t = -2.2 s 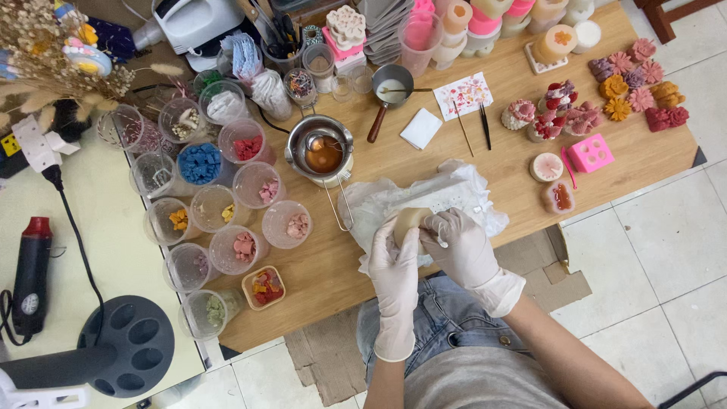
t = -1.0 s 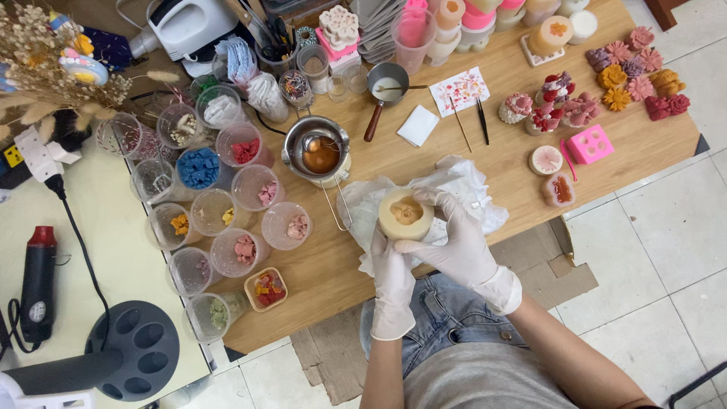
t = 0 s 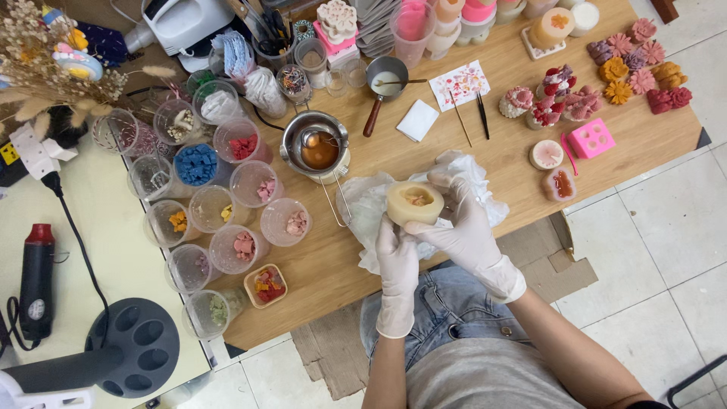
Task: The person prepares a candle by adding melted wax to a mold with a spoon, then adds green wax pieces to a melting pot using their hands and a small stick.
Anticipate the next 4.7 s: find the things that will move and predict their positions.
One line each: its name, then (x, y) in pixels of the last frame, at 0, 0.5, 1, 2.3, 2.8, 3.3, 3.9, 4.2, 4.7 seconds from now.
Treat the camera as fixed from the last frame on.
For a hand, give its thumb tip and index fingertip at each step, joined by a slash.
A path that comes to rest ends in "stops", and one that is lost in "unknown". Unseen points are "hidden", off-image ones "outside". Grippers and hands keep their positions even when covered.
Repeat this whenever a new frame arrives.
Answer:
right hand: (410, 228)/(433, 177) (405, 231)/(432, 174) (410, 231)/(438, 170) (418, 231)/(421, 206) (418, 220)/(424, 207) (412, 223)/(416, 208) (410, 215)/(414, 204) (411, 217)/(412, 208) (414, 216)/(418, 206)

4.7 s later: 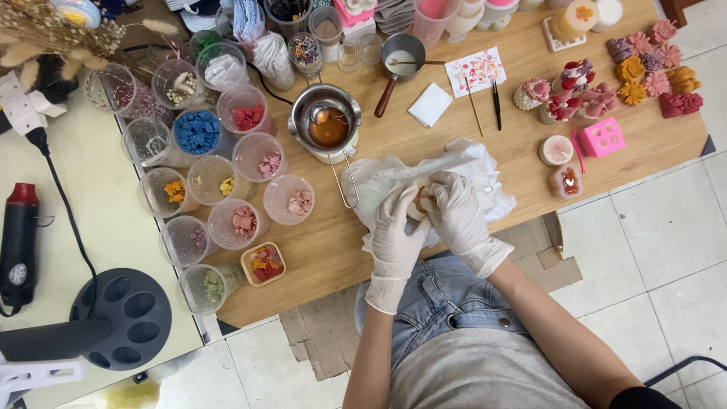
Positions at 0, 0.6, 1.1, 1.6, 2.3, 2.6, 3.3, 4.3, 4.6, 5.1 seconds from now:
round cream silicone mold: (420, 201) (419, 201) (423, 200) (426, 200) (437, 186) (429, 194) (430, 199) (422, 195) stops
left hand: (428, 222)/(413, 186) (430, 219)/(413, 187) (431, 221)/(414, 187) (430, 220)/(406, 183) (429, 197)/(423, 188) (418, 204)/(414, 192) (419, 210)/(416, 200) (407, 214)/(385, 204) (419, 206)/(408, 183) (414, 218)/(400, 194)
right hand: (425, 203)/(430, 193) (421, 203)/(427, 193) (430, 209)/(436, 192) (420, 224)/(434, 175) (451, 201)/(453, 162) (437, 216)/(448, 167) (439, 215)/(451, 167) (417, 215)/(433, 172) (425, 214)/(440, 182) (429, 206)/(432, 193)

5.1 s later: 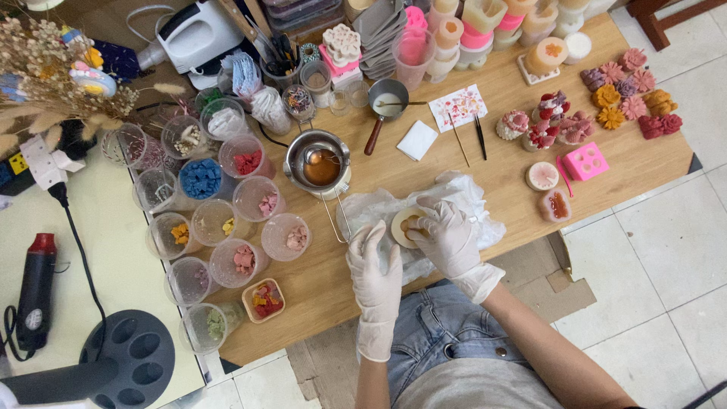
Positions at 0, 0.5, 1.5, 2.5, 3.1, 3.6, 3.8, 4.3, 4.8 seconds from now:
steel melting pot with wire handle: (317, 161) (317, 161) (306, 164) (310, 164) (310, 165) (312, 164) (312, 164) (332, 167) (369, 196)
small metal spoon: (317, 158) (317, 158) (298, 164) (306, 169) (315, 163) (316, 164) (303, 160) (323, 147) (375, 175)
left hand: (397, 249)/(382, 226) (349, 240)/(325, 225) (318, 209)/(340, 203) (317, 209)/(340, 204) (316, 209)/(342, 207) (318, 209)/(344, 209) (316, 208)/(343, 212) (321, 226)/(349, 239) (348, 267)/(367, 274)
right hand: (412, 236)/(413, 224) (426, 231)/(424, 213) (314, 160)/(314, 145) (311, 152)/(309, 149) (319, 147)/(324, 144) (321, 148)/(322, 145) (319, 151)/(313, 141) (366, 154)/(351, 137) (413, 192)/(397, 166)

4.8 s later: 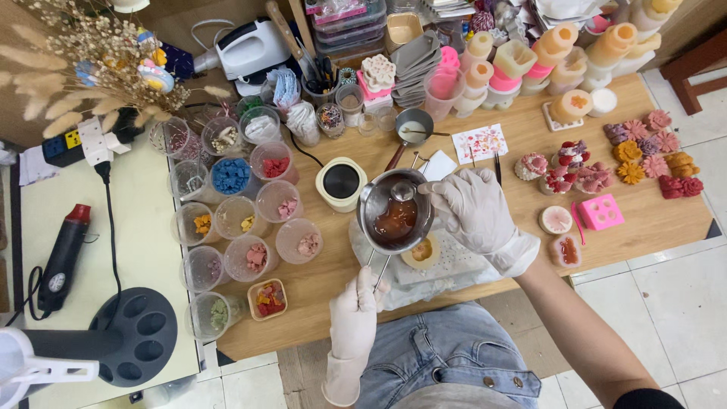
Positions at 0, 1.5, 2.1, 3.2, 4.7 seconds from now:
steel melting pot with wire handle: (395, 211) (413, 236) (410, 233) (384, 224) (402, 236)
small metal spoon: (404, 191) (422, 233) (421, 236) (436, 247) (411, 233)
left hand: (366, 275)/(383, 285) (379, 301)/(385, 293) (376, 297)/(379, 287) (355, 285)/(367, 295) (371, 295)/(379, 304)
right hand: (437, 212)/(426, 186) (459, 221)/(457, 218) (460, 220)/(453, 225) (465, 246)/(462, 244) (435, 225)/(434, 223)

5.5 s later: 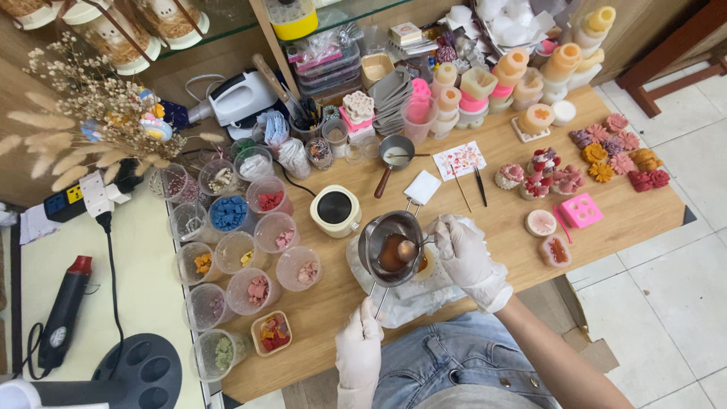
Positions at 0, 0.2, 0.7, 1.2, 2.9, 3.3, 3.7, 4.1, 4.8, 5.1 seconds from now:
steel melting pot with wire handle: (391, 248) (390, 247) (382, 238) (381, 236) hidden (370, 197) (361, 223) (368, 238) (385, 240) (390, 234)
small metal spoon: (409, 249) (414, 253) (425, 258) (424, 254) hidden hidden (420, 253) (426, 258) (408, 250) (407, 245)
left hand: (369, 310)/(376, 308) (368, 308)/(372, 300) (363, 295)/(370, 299) (362, 297)/(366, 289) unknown
right hand: (437, 228)/(435, 233) (446, 232)/(440, 235) (452, 239)/(449, 241) (447, 273)/(440, 262) (393, 148)/(391, 154) (422, 171)/(417, 178) (450, 223)/(445, 229) (457, 228)/(451, 237) (452, 222)/(444, 231) (447, 215)/(440, 226)

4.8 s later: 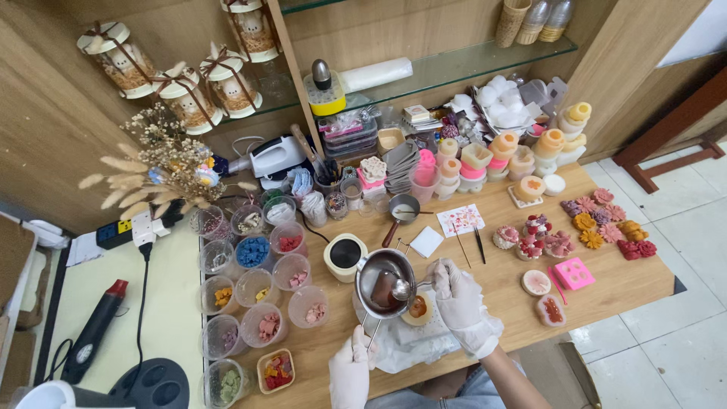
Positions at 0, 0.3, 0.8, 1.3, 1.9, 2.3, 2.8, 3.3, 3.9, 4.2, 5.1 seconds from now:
steel melting pot with wire handle: (385, 284) (390, 280) (398, 286) (401, 277) (414, 310) (409, 307) (404, 298) (397, 297) (381, 294) (377, 293) (385, 292)
small metal spoon: (402, 290) (401, 284) (413, 290) (419, 281) (424, 302) (418, 304) (413, 305) (409, 304) (417, 307) (419, 307) (412, 295)
left hand: (359, 333)/(374, 351) (363, 332)/(378, 344) (367, 328)/(383, 344) (375, 334)/(391, 343) (382, 366)/(403, 384) (385, 361)/(392, 375) (383, 351)/(387, 348) (379, 350)/(382, 349) (365, 348)/(365, 342) (362, 345)/(364, 341) (369, 343)/(373, 347)
right hand: (439, 268)/(433, 275) (433, 260)/(429, 270) (441, 263)/(436, 269) (455, 262)/(449, 263) (445, 306)/(439, 295) (438, 292)/(435, 289) (437, 281)/(436, 278) (434, 277)/(431, 280) (443, 281)/(438, 285) (438, 290)/(437, 283) (437, 281)/(435, 280)

